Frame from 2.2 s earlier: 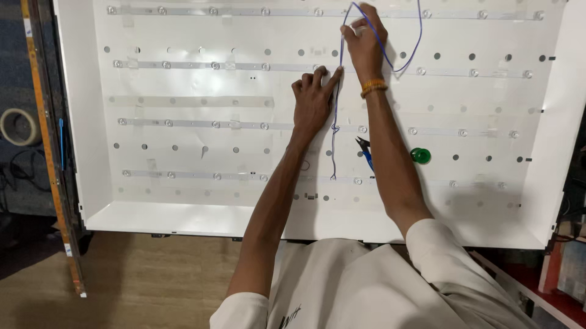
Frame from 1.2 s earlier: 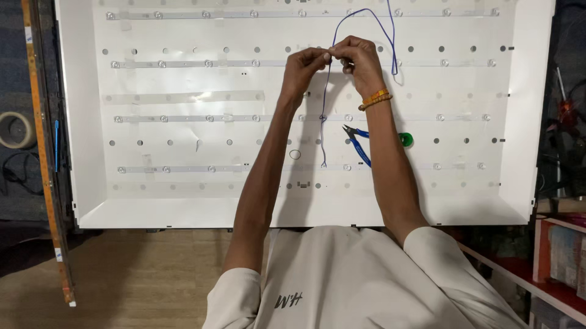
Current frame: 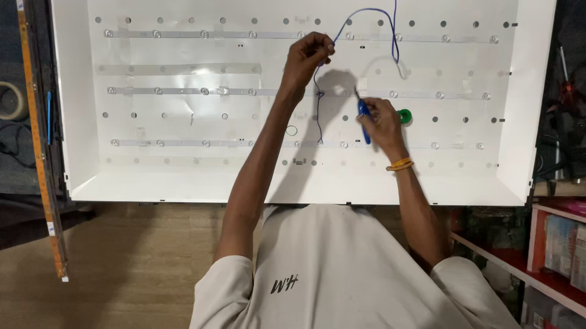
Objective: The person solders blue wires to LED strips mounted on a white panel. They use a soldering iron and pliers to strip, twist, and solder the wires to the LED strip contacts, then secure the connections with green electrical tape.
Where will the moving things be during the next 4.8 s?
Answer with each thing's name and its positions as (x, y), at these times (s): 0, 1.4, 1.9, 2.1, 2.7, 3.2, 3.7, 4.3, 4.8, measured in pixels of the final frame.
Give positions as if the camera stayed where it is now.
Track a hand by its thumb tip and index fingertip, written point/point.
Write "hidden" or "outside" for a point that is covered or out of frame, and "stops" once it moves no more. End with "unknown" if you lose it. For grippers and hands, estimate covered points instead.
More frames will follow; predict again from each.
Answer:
blue-handled cutting pliers: (363, 111) (358, 75) (357, 81) (357, 80) (358, 82) (354, 111) (375, 111) stops
long blue wire: (380, 11) (382, 36) (383, 46) (384, 46) (384, 50) (381, 39) (396, 63) (407, 65) (403, 79)
left hand: (331, 49)/(332, 50) (335, 58)/(336, 58) (341, 58)/(342, 61) (340, 58)/(342, 63) (341, 60)/(342, 63) (336, 48)/(336, 53) (341, 70)/(343, 64) (324, 54)/(323, 46) (325, 57)/(330, 53)
right hand: (358, 118)/(363, 101) (351, 79)/(357, 65) (348, 83)/(353, 68) (348, 83)/(353, 69) (347, 83)/(352, 70) (343, 119)/(355, 101) (366, 60)/(360, 62) (356, 87)/(364, 92) (331, 73)/(341, 62)

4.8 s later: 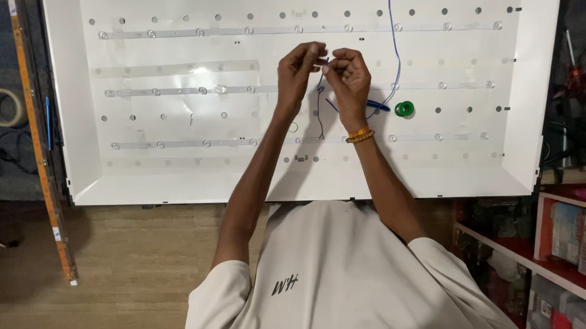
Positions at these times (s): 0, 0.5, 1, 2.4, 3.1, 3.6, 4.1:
short blue wire: (322, 78) (322, 80) (321, 82) (327, 86) (324, 90) (330, 85) (325, 82)
left hand: (318, 51)/(323, 46) (318, 63)/(318, 59) (317, 67)/(316, 65) (320, 61)/(321, 68) (324, 67)/(322, 74) (308, 67)/(310, 59) (322, 75)/(324, 70)
right hand: (324, 67)/(334, 55) (324, 68)/(335, 60) (321, 70)/(331, 60) (323, 69)/(325, 60) (330, 72)/(334, 69) (345, 69)/(346, 71) (334, 72)/(331, 64)

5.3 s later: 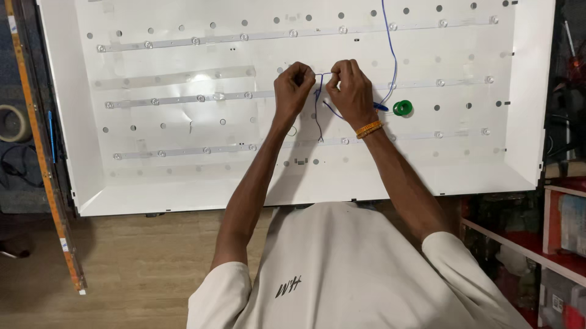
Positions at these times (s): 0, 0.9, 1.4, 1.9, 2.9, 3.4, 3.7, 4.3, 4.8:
grey soldering iron: hidden hidden hidden outside (395, 91) (343, 99) (345, 99) (345, 100) (354, 91)
short blue wire: (321, 80) (318, 86) (317, 92) (310, 90) (313, 83) stops
left hand: (312, 70)/(309, 78) (318, 80)/(317, 85) (317, 82)/(317, 87) (310, 80)/(310, 84) (313, 75)/(313, 79) (316, 71)/(316, 80) (317, 71)/(315, 82) (318, 74)/(314, 84) (319, 77)/(314, 85)
right hand: (336, 74)/(337, 72) (347, 204)/(342, 191) (382, 277)/(376, 229) (570, 101)/(580, 108) (397, 96)/(398, 84) (341, 101)/(344, 88) (342, 102)/(345, 88) (342, 104)/(345, 90) (348, 93)/(346, 82)

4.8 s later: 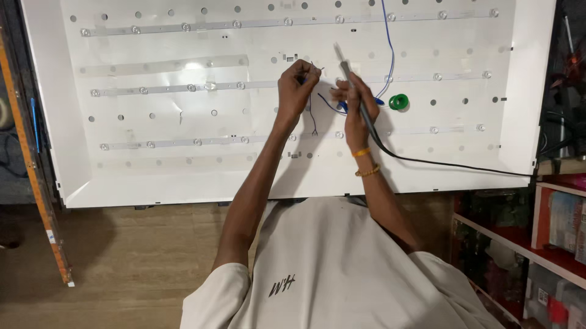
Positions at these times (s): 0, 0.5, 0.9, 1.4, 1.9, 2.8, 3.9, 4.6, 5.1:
grey soldering iron: (353, 88) (344, 66) (339, 68) (408, 48) (559, 181) (354, 94) (355, 74) (355, 75) (344, 99)
left hand: (317, 71)/(312, 80) (323, 75)/(316, 82) (324, 76)/(318, 83) (314, 73)/(308, 81) (317, 71)/(318, 70) (321, 70)/(321, 75) (329, 81)/(327, 81) (319, 72)/(318, 71) (320, 65)/(320, 67)
right hand: (347, 89)/(346, 78) (330, 75)/(335, 67) (331, 73)/(334, 68) (395, 48)/(397, 41) (552, 124)/(562, 122) (349, 93)/(354, 82) (338, 78)/(343, 73) (342, 77)/(346, 68) (339, 102)/(347, 88)

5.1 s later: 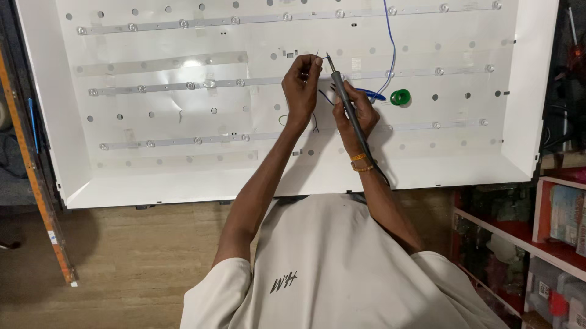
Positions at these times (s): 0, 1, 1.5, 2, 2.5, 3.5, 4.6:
grey soldering iron: (343, 94) (345, 94) (355, 60) (346, 65) (405, 54) outside hidden
short blue wire: (315, 69) (320, 71) (323, 72) (323, 74) (314, 93) (322, 84) (333, 87)
left hand: (318, 60)/(318, 62) (323, 61)/(321, 68) (326, 69)/(323, 73) (327, 70)/(323, 74) (312, 74)/(313, 80) (322, 71)/(319, 72) (325, 78)/(324, 76)
right hand: (338, 98)/(346, 83) (339, 97)/(347, 82) (340, 70)/(344, 60) (335, 71)/(336, 64) (386, 54)/(389, 52) outside (441, 107)/(448, 91)

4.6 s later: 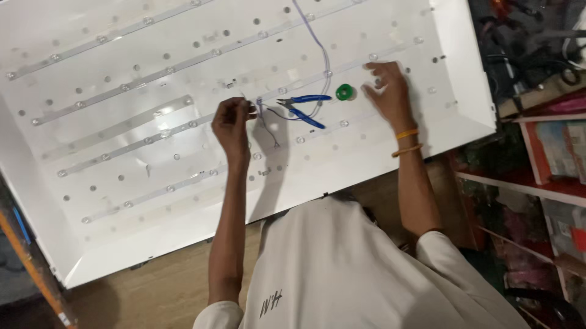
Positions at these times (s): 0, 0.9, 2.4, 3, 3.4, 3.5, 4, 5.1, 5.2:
long blue wire: (325, 55) (317, 51) (278, 63) (262, 73) (263, 66) (262, 65) (267, 63) stops
short blue wire: (255, 108) (239, 121) (232, 115) (230, 120) (259, 134) (257, 132) (267, 129) (262, 115) (263, 116)
left hand: (243, 103)/(243, 101) (214, 113)/(212, 109) (263, 128)/(261, 125) (267, 145)/(267, 138) (254, 113)/(255, 116) (253, 113)/(253, 116) (260, 112)/(257, 117) (265, 109)/(262, 117) (265, 109)/(262, 116)
right hand: (371, 89)/(371, 73) (270, 114)/(271, 109) (272, 128)/(274, 116) (277, 138)/(282, 136) (261, 114)/(254, 109) (258, 113)/(252, 109) (267, 111)/(262, 107) stops

